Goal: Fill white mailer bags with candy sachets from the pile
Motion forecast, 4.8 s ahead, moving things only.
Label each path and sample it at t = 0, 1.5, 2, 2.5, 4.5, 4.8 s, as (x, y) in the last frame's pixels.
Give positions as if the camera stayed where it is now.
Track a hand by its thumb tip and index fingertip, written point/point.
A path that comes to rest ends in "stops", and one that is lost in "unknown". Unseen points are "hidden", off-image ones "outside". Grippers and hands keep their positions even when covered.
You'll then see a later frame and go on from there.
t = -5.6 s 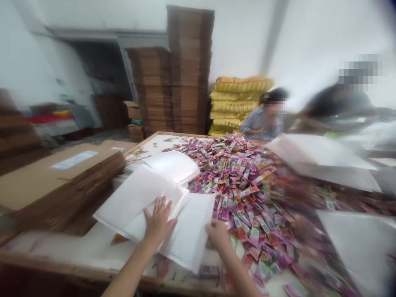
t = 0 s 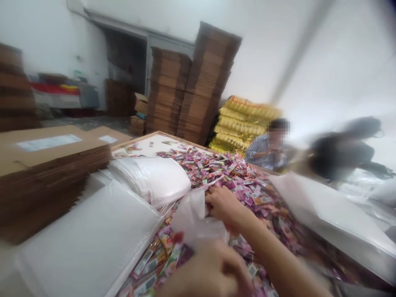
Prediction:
white mailer bag: hidden (207, 208) (209, 203) (208, 203) (199, 222) (202, 220)

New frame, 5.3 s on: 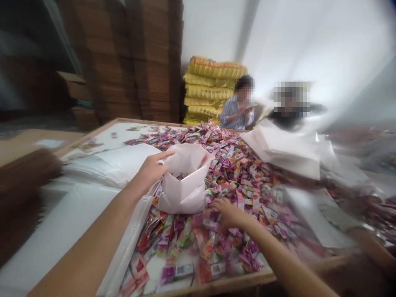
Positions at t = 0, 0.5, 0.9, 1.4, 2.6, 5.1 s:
white mailer bag: (186, 180) (185, 185) (179, 189) (184, 186) (215, 177) (349, 93)
handful of candy sachets: hidden (238, 159) (168, 156) (183, 161) hidden hidden
left hand: (167, 170)/(175, 154) (179, 175)/(181, 154) (175, 171)/(176, 154) (173, 174)/(179, 161) (212, 193)/(199, 180) unknown
right hand: (222, 228)/(210, 206) (235, 165)/(235, 157) (180, 168)/(177, 165) (184, 178)/(177, 173) (240, 189)/(237, 178) (359, 97)/(361, 89)

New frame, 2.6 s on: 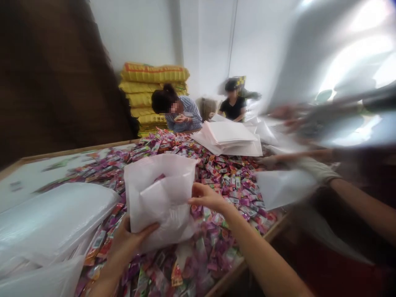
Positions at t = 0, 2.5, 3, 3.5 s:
white mailer bag: (162, 200) (259, 84) hidden hidden
pile of candy sachets: (204, 186) (204, 186) (204, 186) (170, 212)
right hand: (191, 203)/(190, 190) (266, 86)/(265, 79) (254, 109)/(251, 107) (216, 264)/(208, 242)

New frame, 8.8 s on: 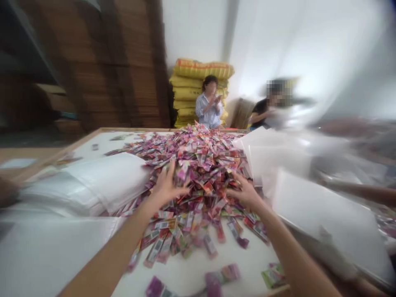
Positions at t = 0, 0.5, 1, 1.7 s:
white mailer bag: (53, 256) (53, 256) outside (123, 287)
pile of candy sachets: (201, 177) (193, 177) (188, 187) (188, 187)

